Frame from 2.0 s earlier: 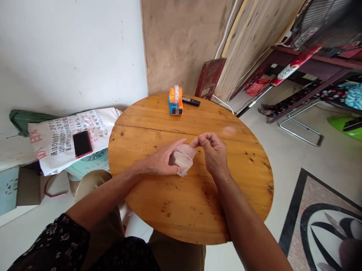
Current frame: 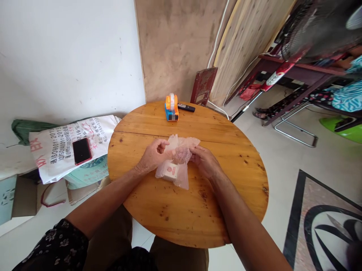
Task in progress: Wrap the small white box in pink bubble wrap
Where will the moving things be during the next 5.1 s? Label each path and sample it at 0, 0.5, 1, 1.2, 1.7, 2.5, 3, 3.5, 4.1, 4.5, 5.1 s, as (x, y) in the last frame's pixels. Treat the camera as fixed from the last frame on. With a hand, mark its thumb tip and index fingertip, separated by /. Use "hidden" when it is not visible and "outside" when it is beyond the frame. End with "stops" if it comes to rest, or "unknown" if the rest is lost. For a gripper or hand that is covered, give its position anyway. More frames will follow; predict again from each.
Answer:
small white box with red logo: (171, 171) (171, 171) (171, 171) (171, 171) (171, 171) (185, 157) (225, 163) stops
pink bubble wrap sheet: (178, 160) (179, 150) (181, 151) (182, 151) (179, 159) (178, 163) (178, 161) (178, 161) (175, 161) (176, 160) (178, 159)
left hand: (173, 152)/(169, 146) (161, 144)/(158, 138) (162, 144)/(162, 136) (166, 151)/(168, 141) (164, 159)/(168, 158) (174, 177)/(178, 147) (177, 177)/(180, 152) (173, 177)/(174, 148) (168, 172)/(167, 147) (167, 170)/(166, 146) (173, 181)/(177, 158)
right hand: (188, 148)/(186, 149) (199, 144)/(199, 147) (204, 146)/(206, 140) (201, 144)/(197, 141) (196, 160)/(193, 168) (188, 163)/(182, 148) (224, 162)/(223, 148) (184, 158)/(185, 147) (185, 156)/(188, 147) (192, 156)/(188, 147) (205, 157)/(201, 144)

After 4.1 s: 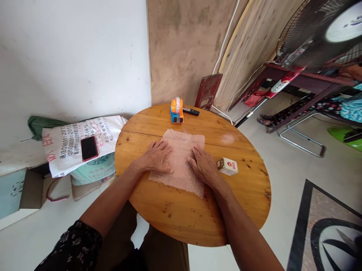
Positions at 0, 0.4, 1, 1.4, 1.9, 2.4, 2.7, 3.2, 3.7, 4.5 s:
small white box with red logo: (227, 166) (227, 166) (228, 165) (228, 164) (183, 195) (189, 162) (182, 158) stops
left hand: (171, 172)/(171, 148) (170, 170)/(171, 147) (176, 181)/(181, 159) (177, 182)/(182, 157) (178, 178)/(175, 163) (179, 184)/(184, 148) (172, 167)/(180, 141) (168, 166)/(177, 144) stops
right hand: (189, 158)/(191, 149) (195, 158)/(192, 149) (208, 159)/(204, 146) (226, 171)/(227, 160) (186, 209)/(175, 188) (189, 167)/(186, 160) (181, 165)/(179, 152) stops

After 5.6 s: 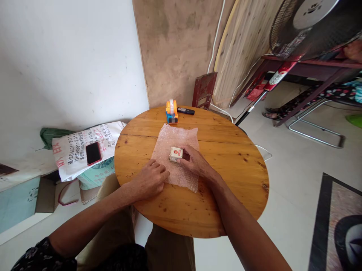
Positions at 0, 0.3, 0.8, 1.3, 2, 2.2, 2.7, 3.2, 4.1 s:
pink bubble wrap sheet: (176, 157) (177, 155) (183, 146) (180, 146) (179, 151) (178, 149) (177, 149) (174, 150) (177, 147)
left hand: (161, 180)/(164, 178) (162, 177)/(164, 179) (168, 148)/(170, 149) (174, 151)/(178, 144) (175, 155)/(179, 152) (175, 155)/(180, 153) (160, 156)/(163, 148) (157, 158)/(151, 149) (170, 154)/(168, 154)
right hand: (177, 160)/(175, 149) (176, 160)/(175, 149) (184, 152)/(186, 150) (184, 149)/(190, 152) (188, 154)/(188, 154) (180, 159)/(178, 160) (175, 165)/(172, 158) (175, 164)/(170, 156) (175, 163)/(171, 151)

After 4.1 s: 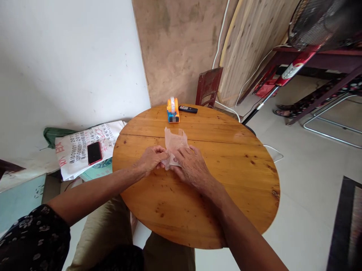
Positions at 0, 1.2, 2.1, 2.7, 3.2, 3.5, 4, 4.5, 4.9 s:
pink bubble wrap sheet: (176, 148) (185, 153) (182, 151) (175, 149) (176, 147) (177, 146) (179, 151) stops
left hand: (169, 156)/(166, 156) (175, 164)/(182, 162) (176, 165)/(182, 164) (173, 164)/(178, 155) (179, 161)/(177, 159) (177, 163)/(179, 160) stops
right hand: (174, 165)/(170, 152) (193, 156)/(202, 143) (185, 154)/(195, 143) (184, 158)/(187, 144) (183, 164)/(180, 143) (187, 158)/(185, 144) (182, 139)/(188, 144) (183, 140)/(185, 146) (185, 142)/(183, 144)

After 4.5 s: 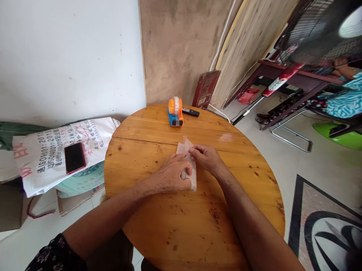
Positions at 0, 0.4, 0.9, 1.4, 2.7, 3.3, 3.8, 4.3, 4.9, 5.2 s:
small white box with red logo: (186, 173) (185, 173) (185, 174) (185, 174) (185, 174) (186, 180) (184, 183) (188, 173) (190, 171) (189, 170)
pink bubble wrap sheet: (187, 163) (188, 162) (187, 164) (187, 161) (189, 169) (187, 181) (185, 186) (189, 170) (189, 166) (189, 166)
left hand: (185, 179)/(188, 175) (184, 179)/(189, 176) (183, 179)/(189, 176) (183, 179)/(188, 177) (182, 177)/(182, 174) (181, 177)/(182, 174) (174, 189)/(185, 172) (186, 170)/(187, 169) (193, 160)/(190, 161) (195, 172)/(196, 161)
right hand: (191, 149)/(192, 157) (193, 152)/(190, 153) (189, 156)/(184, 156) (188, 145)/(191, 146) (193, 163)/(199, 164) (195, 191)/(189, 192) (189, 194)/(180, 190) (195, 167)/(196, 168) (194, 165)/(192, 148) (192, 165)/(193, 147)

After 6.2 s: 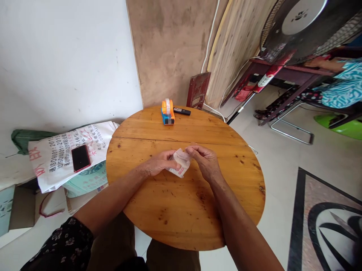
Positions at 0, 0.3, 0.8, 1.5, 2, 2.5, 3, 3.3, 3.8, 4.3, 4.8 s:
small white box with red logo: (179, 166) (180, 163) (178, 162) (175, 159) (174, 155) (176, 159) stops
pink bubble wrap sheet: (180, 163) (181, 161) (177, 161) (175, 160) (173, 155) (175, 160) stops
left hand: (184, 167)/(185, 159) (184, 164)/(185, 158) (181, 158)/(181, 155) (174, 154)/(177, 152) (171, 150)/(175, 148) (169, 153)/(173, 152) (170, 153)/(173, 148) (171, 154)/(174, 149) (171, 154)/(175, 150) (171, 154)/(176, 150) (172, 154)/(177, 154)
right hand: (188, 148)/(186, 152) (186, 150)/(185, 153) (182, 154)/(178, 155) (179, 156)/(173, 155) (179, 159)/(179, 142) (178, 166)/(174, 149) (180, 160)/(177, 157) (179, 158)/(176, 158) (178, 160)/(175, 159) (181, 155)/(178, 157) (180, 155)/(177, 157)

